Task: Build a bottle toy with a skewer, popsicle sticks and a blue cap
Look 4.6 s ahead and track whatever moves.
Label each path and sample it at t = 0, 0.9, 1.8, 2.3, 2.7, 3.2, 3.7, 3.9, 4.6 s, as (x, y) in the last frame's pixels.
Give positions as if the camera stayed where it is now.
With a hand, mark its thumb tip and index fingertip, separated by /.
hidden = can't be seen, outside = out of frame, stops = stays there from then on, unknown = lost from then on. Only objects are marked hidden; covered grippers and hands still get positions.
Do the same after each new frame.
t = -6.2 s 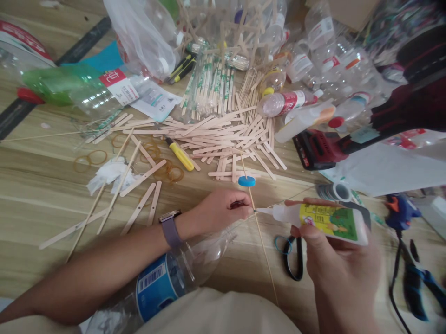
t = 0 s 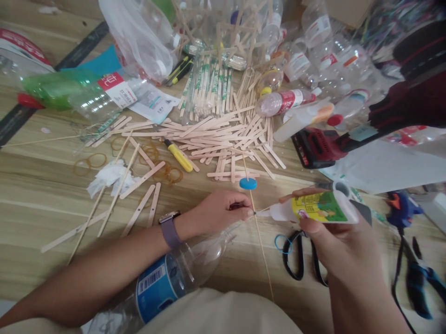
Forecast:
glue bottle with yellow-green label: (316, 208) (320, 227) (318, 253) (325, 253) (326, 235) (328, 219) (305, 209) (288, 183) (281, 186)
wooden skewer with blue cap: (256, 217) (255, 217) (255, 217) (256, 218) (257, 218) (267, 227) (271, 232) (273, 234) (280, 240)
thin string: (270, 206) (279, 202) (280, 202) (283, 202) (266, 211) (283, 214) (280, 218) stops
left hand: (250, 213)/(247, 220) (250, 212)/(247, 220) (251, 211)/(247, 218) (251, 212)/(247, 219) (254, 210)/(247, 218) (264, 214)/(254, 220) (266, 216)/(255, 219) (269, 219)/(257, 220) (278, 224)/(260, 219)
right hand: (292, 213)/(291, 199) (290, 230)/(296, 209) (285, 252)/(296, 226) (287, 256)/(301, 227) unknown

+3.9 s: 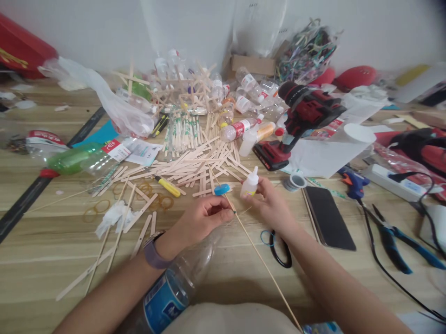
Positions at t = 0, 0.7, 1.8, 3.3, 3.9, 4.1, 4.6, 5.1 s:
wooden skewer with blue cap: (242, 225) (245, 226) (229, 207) (235, 218) (239, 222) stops
thin string: (245, 211) (242, 210) (268, 193) (257, 200) (262, 194) stops
right hand: (241, 195)/(245, 185) (241, 198)/(245, 186) (231, 216)/(234, 224) (236, 223)/(232, 226) (240, 217)/(239, 222) (241, 214)/(242, 219) (236, 207)/(240, 214) (231, 204)/(237, 213)

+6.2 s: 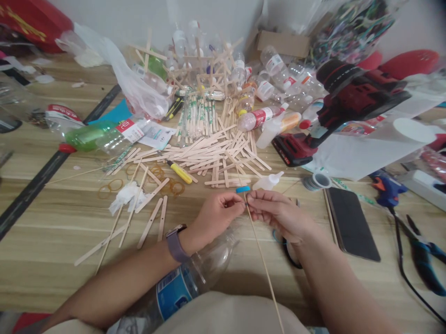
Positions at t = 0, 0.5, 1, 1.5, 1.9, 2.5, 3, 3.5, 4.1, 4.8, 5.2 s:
thin string: (287, 188) (279, 193) (278, 194) (275, 197) (277, 196) (276, 196) (277, 195) (277, 195) (271, 197) stops
left hand: (244, 206)/(247, 213) (243, 205)/(247, 210) (242, 205)/(245, 211) (241, 204)/(244, 209) (245, 202)/(247, 203) (245, 202)/(247, 206) (245, 203)/(246, 208) (248, 208)/(247, 211) (252, 212)/(241, 214) (260, 214)/(239, 216) (262, 220)/(258, 223)
right hand: (246, 201)/(247, 204) (246, 203)/(244, 205) (242, 206)/(242, 206) (241, 205)/(242, 206) (241, 204)/(242, 205) (242, 201)/(246, 203) (244, 212)/(244, 205) (247, 215)/(247, 212) (258, 219)/(248, 216) (254, 218)/(251, 223) (254, 215)/(257, 221)

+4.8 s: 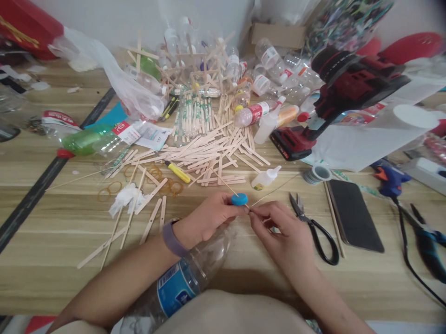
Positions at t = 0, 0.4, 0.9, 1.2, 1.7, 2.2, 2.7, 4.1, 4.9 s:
wooden skewer with blue cap: (248, 210) (254, 212) (259, 221) (258, 220) (251, 215) (239, 207) (231, 212) (233, 209) (237, 203)
thin string: (269, 194) (270, 193) (275, 192) (276, 192) (275, 195) (275, 197) (275, 196) (283, 193) (287, 188)
left hand: (259, 210)/(237, 213) (260, 215)/(257, 219) (268, 219)/(265, 221) (262, 214)/(256, 216) (259, 207)/(242, 206) (240, 194)/(234, 199) (236, 194)/(236, 201) (236, 196)/(243, 203) (236, 196)/(238, 200)
right hand: (253, 214)/(250, 219) (252, 211)/(256, 217) (255, 214)/(257, 217) (257, 215)/(258, 228) (249, 211)/(252, 222) (236, 200)/(239, 210) (232, 200)/(233, 212) (237, 199)/(238, 216) (250, 199)/(246, 200)

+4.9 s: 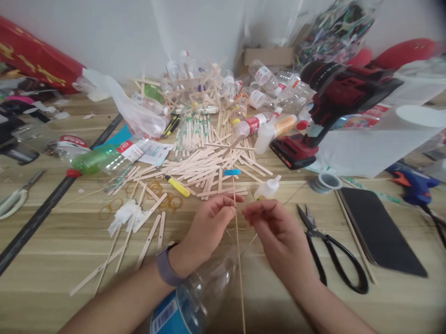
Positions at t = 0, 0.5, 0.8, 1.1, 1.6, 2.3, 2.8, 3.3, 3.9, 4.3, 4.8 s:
wooden skewer with blue cap: (236, 218) (244, 227) (246, 227) (235, 214) (233, 213) (235, 214) (237, 214) (237, 214) (237, 207) stops
thin string: (289, 199) (295, 202) (296, 199) (290, 202) (283, 203) (278, 203) stops
left hand: (235, 210)/(238, 215) (243, 217)/(243, 222) (244, 218)/(247, 222) (230, 205)/(233, 210) (226, 203)/(231, 205) (230, 209)/(234, 204) (232, 209)/(231, 196) (231, 205)/(227, 190) (230, 198)/(225, 189) (229, 198)/(222, 186) (231, 198)/(221, 186)
right hand: (250, 213)/(246, 214) (247, 212)/(248, 212) (249, 210)/(250, 211) (242, 211)/(238, 215) (236, 224)/(231, 231) (239, 231)/(233, 239) (242, 230)/(233, 236) (239, 224)/(234, 238) (242, 213)/(236, 229) (243, 207)/(239, 226) (242, 206)/(240, 225)

